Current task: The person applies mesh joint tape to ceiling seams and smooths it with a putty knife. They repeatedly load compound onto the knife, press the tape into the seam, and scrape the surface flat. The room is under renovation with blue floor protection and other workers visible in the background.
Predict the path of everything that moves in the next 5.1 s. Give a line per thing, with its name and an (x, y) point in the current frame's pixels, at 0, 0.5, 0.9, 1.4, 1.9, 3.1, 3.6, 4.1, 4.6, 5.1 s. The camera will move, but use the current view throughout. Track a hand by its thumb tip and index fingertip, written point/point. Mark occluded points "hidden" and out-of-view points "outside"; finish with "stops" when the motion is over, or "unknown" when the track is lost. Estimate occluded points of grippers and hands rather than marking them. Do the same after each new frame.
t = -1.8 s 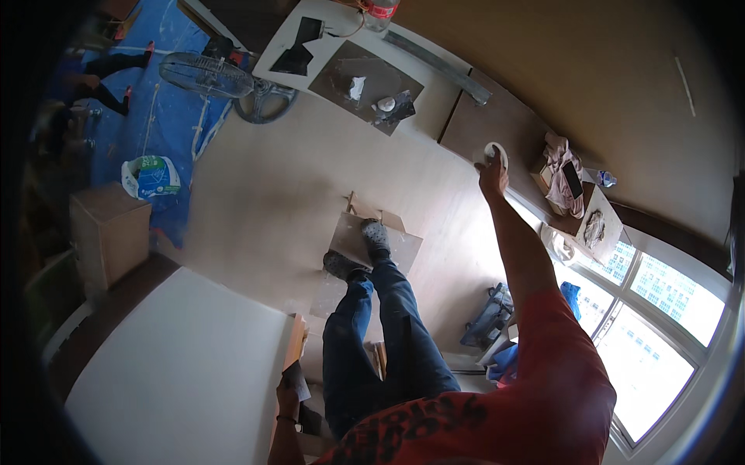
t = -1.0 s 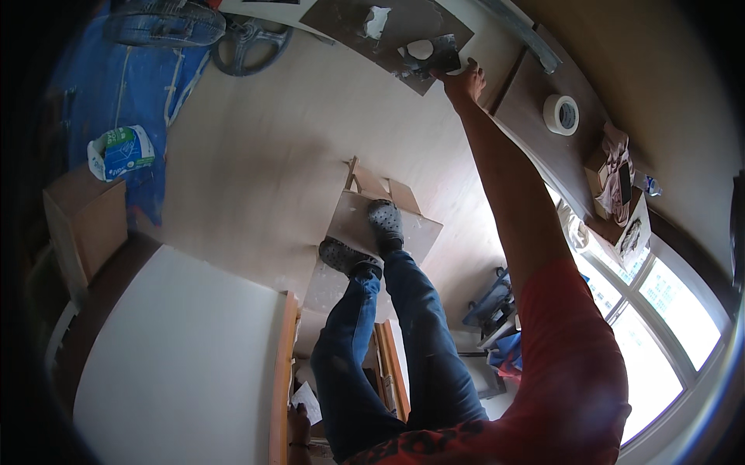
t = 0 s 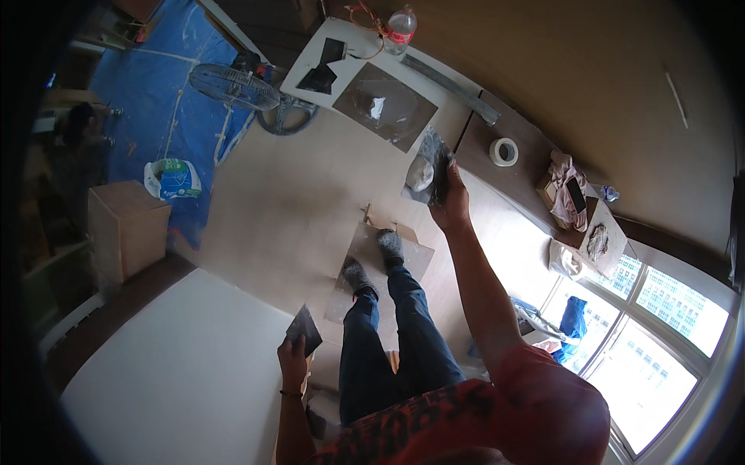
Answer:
grey metal scraper blade: (304, 330) outside hidden hidden outside hidden hidden hidden hidden hidden
dark plaster-smeared scraper blade: (428, 169) (655, 369) hidden hidden hidden (671, 422) (667, 379) (661, 376) (646, 426) (657, 363)
left hand: (302, 340)/(302, 337) outside unknown
right hand: (452, 162)/(434, 150) (655, 304)/(642, 238) unknown

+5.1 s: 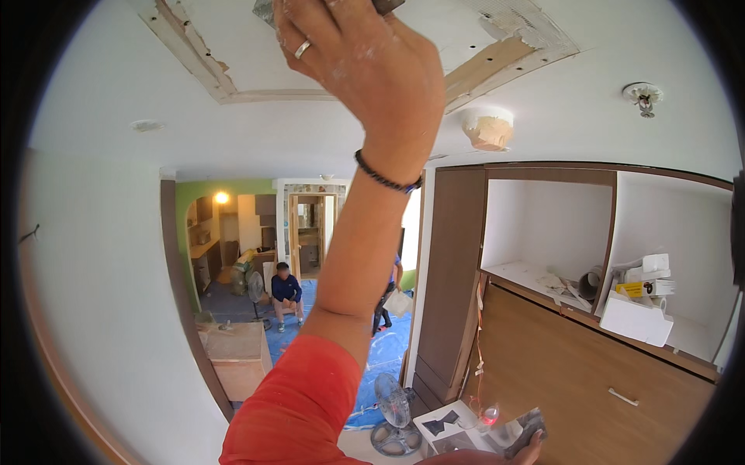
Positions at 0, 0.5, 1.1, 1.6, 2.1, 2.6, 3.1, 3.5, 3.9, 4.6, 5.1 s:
grey metal scraper blade: (326, 7) (499, 51) (441, 18) (542, 277) (469, 423) (442, 427) (437, 398) (445, 432) (454, 424) (362, 275) (217, 11)
dark plaster-smeared scraper blade: (519, 432) (533, 439) (536, 438) (539, 425) (504, 421) (518, 415) (475, 435) (486, 438) (509, 424) (536, 402) (509, 391)
left hand: (363, 10)/outside (514, 84)/(516, 24) (474, 22)/outside (531, 297)/(544, 265) (458, 439)/(480, 428) (433, 412)/(440, 409) (420, 403)/(427, 388) (428, 448)/(454, 441) (440, 438)/(466, 428) (351, 292)/(353, 277) (238, 29)/outside
right hand: (541, 430)/(530, 431) (556, 438)/(548, 435) (559, 434)/(550, 433) (556, 425)/(544, 411) (525, 415)/(507, 406) (548, 414)/(536, 406) (504, 428)/(488, 416) (511, 429)/(490, 422) (530, 422)/(514, 415) (559, 406)/(554, 402) (540, 390)/(529, 381)

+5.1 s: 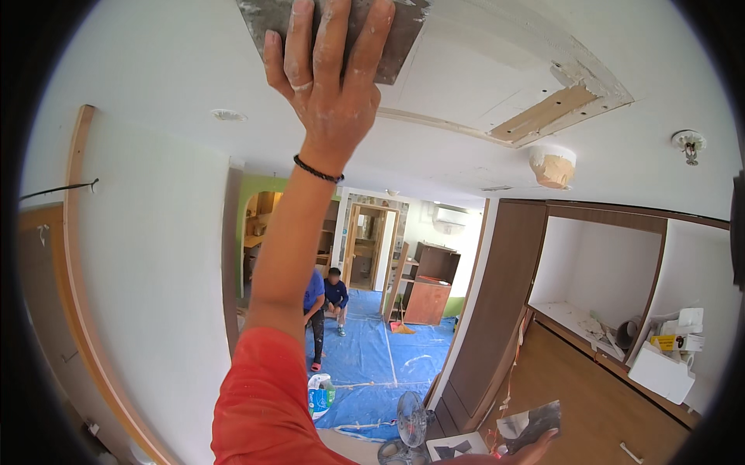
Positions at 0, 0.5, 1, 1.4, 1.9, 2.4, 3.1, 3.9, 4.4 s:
grey metal scraper blade: (332, 33) (346, 34) (354, 41) (431, 33) (588, 162) (508, 424) (463, 418) (446, 424) (465, 425)
dark plaster-smeared scraper blade: (531, 425) (524, 428) (529, 434) (538, 443) (546, 443) (527, 429) (535, 415) (489, 440) (514, 417)
left hand: (347, 52)/(378, 8) (353, 29)/outside (362, 45)/outside (464, 33)/outside (582, 194)/(603, 151) (489, 438)/(517, 434) (461, 403)/(465, 399) (427, 433)/(455, 431) (444, 439)/(478, 430)
right hand: (560, 429)/(551, 420) (551, 430)/(542, 421) (557, 436)/(546, 426) (563, 447)/(557, 434) (571, 447)/(565, 434) (542, 431)/(531, 417) (560, 416)/(548, 409) (515, 433)/(501, 424) (530, 419)/(521, 415)

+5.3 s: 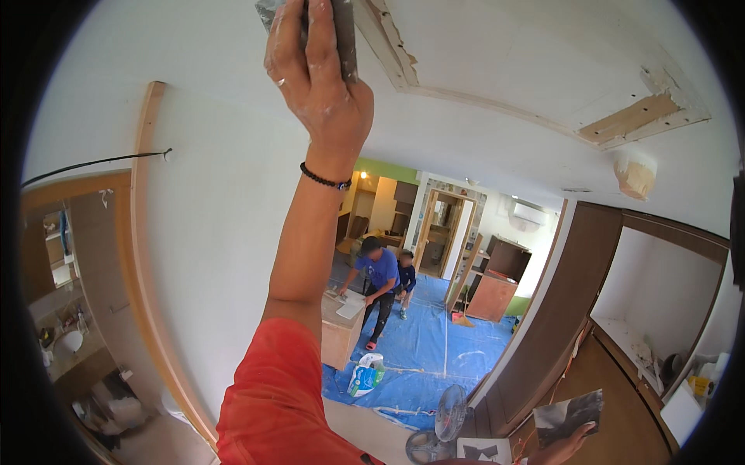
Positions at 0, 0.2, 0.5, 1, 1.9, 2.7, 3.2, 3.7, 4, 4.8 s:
grey metal scraper blade: (314, 29) (302, 30) (349, 0) outside outside (357, 12) (343, 1) (543, 6) (659, 85) outside
dark plaster-smeared scraper blade: (568, 417) (563, 409) (567, 408) (575, 443) (578, 452) (553, 432) (555, 437) (565, 462) outside outside
left hand: (322, 49)/outside (322, 30)/(311, 6) (356, 1)/outside outside outside (369, 32)/outside (372, 2)/outside (560, 20)/outside (665, 118)/(667, 66) outside
right hand: (592, 425)/(588, 416) (589, 419)/(586, 409) (590, 418)/(587, 409) (598, 447)/(594, 443) outside/(597, 455) (571, 441)/(566, 433) (573, 447)/(569, 437) outside/(580, 460) outside outside

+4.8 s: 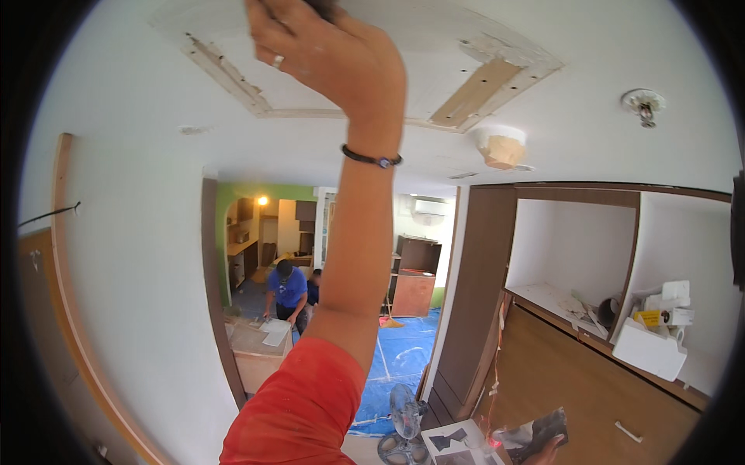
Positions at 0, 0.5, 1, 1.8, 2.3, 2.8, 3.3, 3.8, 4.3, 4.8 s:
grey metal scraper blade: (317, 9) (555, 162) (510, 460) (469, 446) (452, 439) (439, 445) (425, 429) (522, 314) (568, 105) (555, 52)
dark plaster-smeared scraper blade: (536, 434) (555, 464) (533, 458) (537, 447) (509, 438) (477, 440) (495, 452) outside hidden hidden
left hand: (320, 11)/outside (550, 199)/(566, 149) outside (467, 431)/(472, 430) (449, 423)/(457, 423) (413, 461)/(433, 455) (422, 413)/(431, 417) (502, 315)/(517, 302) (541, 110)/(561, 104) (533, 48)/(540, 38)
right hand: (559, 436)/(552, 430) outside/(571, 459) (543, 454)/(539, 440) (575, 450)/(574, 436) (531, 441)/(535, 423) (493, 443)/(479, 432) (511, 459)/(515, 452) outside unknown

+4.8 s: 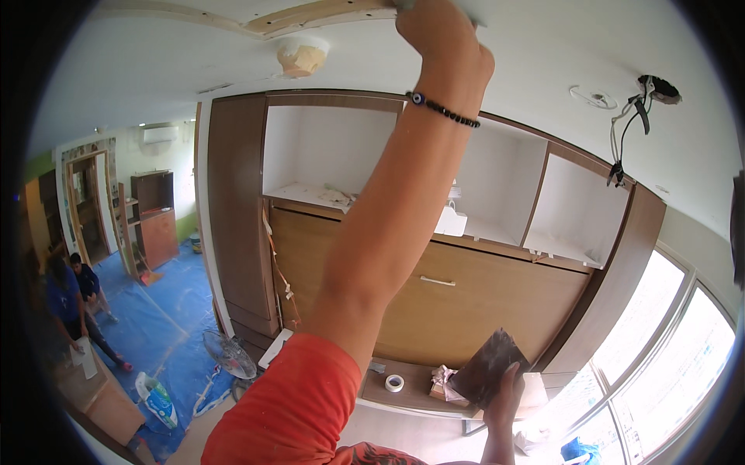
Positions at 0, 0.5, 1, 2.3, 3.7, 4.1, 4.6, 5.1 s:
grey metal scraper blade: (440, 12) (434, 41) (408, 33) (431, 43) (531, 49) (435, 37) outside (431, 42)
dark plaster-smeared scraper blade: (490, 369) (491, 376) (487, 377) (512, 403) (514, 402) (511, 402) (509, 395) (503, 393)
left hand: (428, 2)/outside (424, 34)/(419, 28) (382, 24)/(378, 11) (425, 37)/(431, 29) (539, 64)/(511, 20) (428, 23)/(429, 16) outside (422, 29)/(430, 22)
right hand: (517, 365)/(502, 359) (518, 372)/(502, 367) (513, 373)/(502, 366) (538, 401)/(533, 394) (538, 399)/(533, 394) (536, 396)/(530, 391) (536, 392)/(526, 387) (532, 389)/(521, 383)

